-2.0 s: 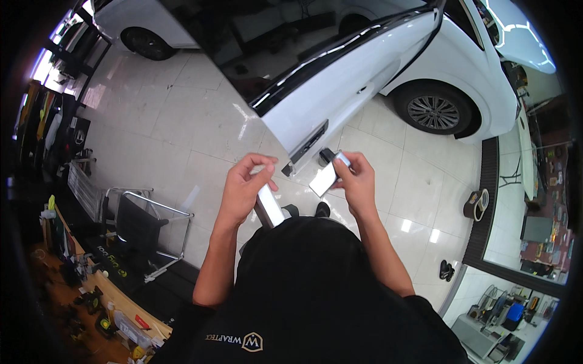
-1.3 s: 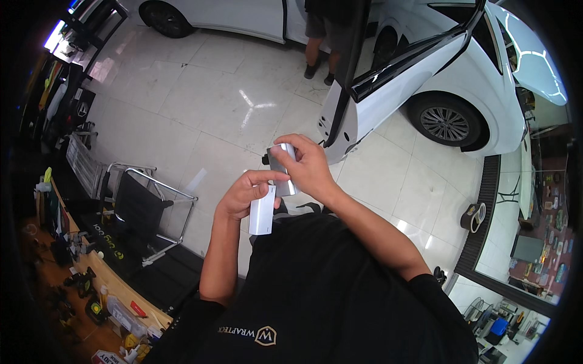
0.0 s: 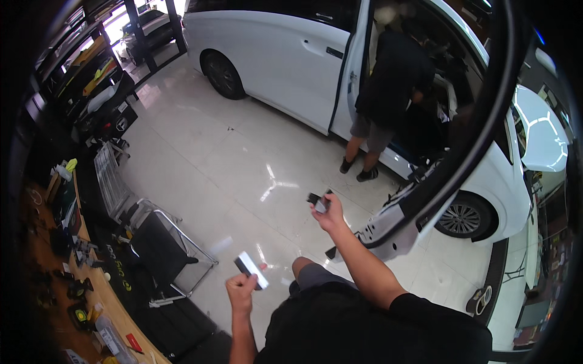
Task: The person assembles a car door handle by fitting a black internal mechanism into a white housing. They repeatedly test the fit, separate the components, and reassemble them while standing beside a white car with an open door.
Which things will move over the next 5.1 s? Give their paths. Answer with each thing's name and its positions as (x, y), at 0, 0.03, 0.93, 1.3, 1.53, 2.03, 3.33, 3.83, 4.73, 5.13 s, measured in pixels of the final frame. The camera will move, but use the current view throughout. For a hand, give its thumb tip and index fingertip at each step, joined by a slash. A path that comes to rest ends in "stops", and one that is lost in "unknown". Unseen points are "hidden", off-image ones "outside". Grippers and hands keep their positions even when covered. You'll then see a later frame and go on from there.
silver door handle cap with black stem: (320, 202) (322, 201) (329, 72) (337, 60) (337, 59) (336, 56) (335, 56) (333, 55) (329, 54) (326, 53)
silver door handle cap with black stem: (251, 271) (253, 270) (222, 113) (240, 69) (259, 53) (291, 52) (295, 46) (299, 47) (295, 44) (295, 43)
left hand: (257, 275)/(247, 290) (257, 275)/(247, 290) (221, 112)/(218, 105) (238, 68)/(240, 65) (257, 52)/(261, 50) (288, 51)/(295, 51) (292, 45)/(301, 46) (296, 45)/(305, 48) (295, 41)/(302, 46) (296, 39)/(302, 45)
right hand: (326, 195)/(322, 198) (328, 192)/(324, 195) (333, 70)/(331, 72) (340, 58)/(339, 61) (340, 56)/(339, 59) (337, 54)/(338, 58) (336, 53)/(337, 58) (334, 52)/(336, 57) (333, 54)/(332, 55) (330, 53)/(329, 53)

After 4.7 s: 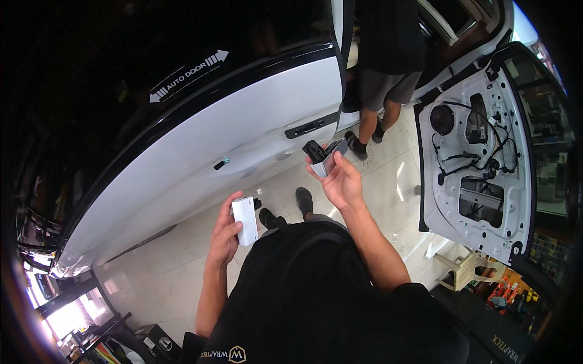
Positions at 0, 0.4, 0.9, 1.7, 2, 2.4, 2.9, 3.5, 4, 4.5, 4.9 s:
silver door handle cap with black stem: (326, 158) (326, 165) (322, 167) (307, 190) (303, 197) (318, 228) (428, 292) (465, 296) (499, 276) (509, 244) (507, 242)
silver door handle cap with black stem: (245, 220) (244, 223) (235, 223) (235, 229) (227, 239) (229, 252) (398, 288) (443, 243) (452, 220) (440, 268) hidden
left hand: (241, 224)/(240, 191) (238, 222)/(241, 194) (227, 222)/(229, 192) (245, 250)/(228, 203) (236, 258)/(222, 215) (240, 269)/(223, 233) (401, 299)/(407, 266) (445, 248)/(445, 237) (453, 229)/(451, 213) (442, 275)/(439, 260) (443, 284)/(438, 277)
right hand: (340, 153)/(324, 146) (339, 162)/(324, 156) (334, 163)/(320, 155) (321, 189)/(307, 174) (314, 197)/(302, 182) (328, 228)/(321, 213) (436, 290)/(431, 286) (467, 300)/(468, 291) (500, 280)/(501, 272) (512, 245)/(509, 234) (510, 242)/(506, 232)

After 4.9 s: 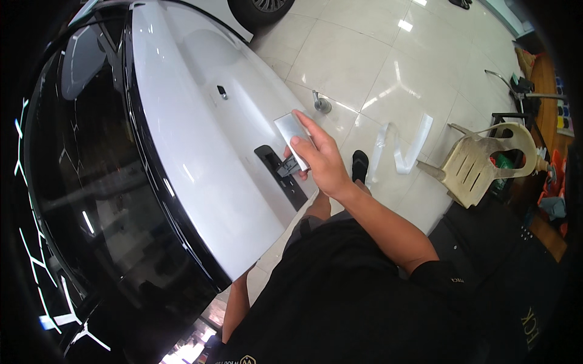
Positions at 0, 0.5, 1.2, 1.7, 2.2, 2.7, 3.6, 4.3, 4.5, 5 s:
silver door handle cap with black stem: (294, 142) (296, 143) (303, 147) (324, 131) (342, 157) (317, 249) (313, 253) (312, 267) (310, 265) (307, 262)
silver door handle cap with black stem: hidden hidden hidden hidden (295, 243) (306, 274) (352, 207) (310, 171) stops
left hand: (264, 247)/(256, 238) (271, 244)/(268, 243) (270, 247)/(267, 245) (272, 242)/(272, 236) (304, 258)/(286, 224) (303, 287)/(307, 249) (305, 268)/(293, 242) (310, 269)/(300, 266) (307, 265)/(298, 263) (304, 262)/(295, 259)
right hand: (294, 139)/(293, 116) (292, 145)/(302, 113) (299, 142)/(303, 125) (323, 125)/(316, 115) (341, 153)/(332, 144) (319, 262)/(320, 238) (342, 220)/(327, 189) (296, 157)/(297, 163) (296, 159)/(296, 163) (288, 159)/(290, 166)

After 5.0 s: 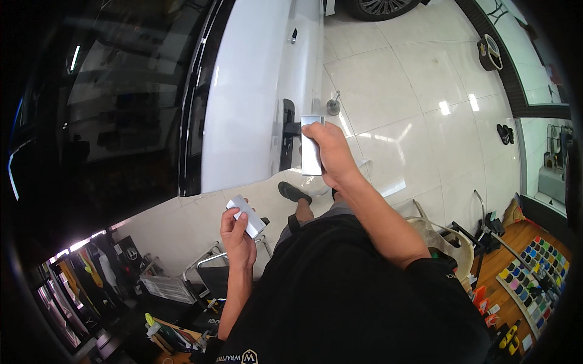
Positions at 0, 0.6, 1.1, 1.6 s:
silver door handle cap with black stem: (247, 217) (243, 210) (225, 208) (162, 208)
silver door handle cap with black stem: (312, 146) (310, 149) (320, 148) (193, 269)
left hand: (244, 216)/(238, 208) (240, 206)/(234, 196) (212, 206)/(215, 188) (149, 209)/(162, 199)
right hand: (306, 126)/(302, 132) (303, 130)/(297, 133) (321, 127)/(312, 132) (197, 279)/(187, 249)

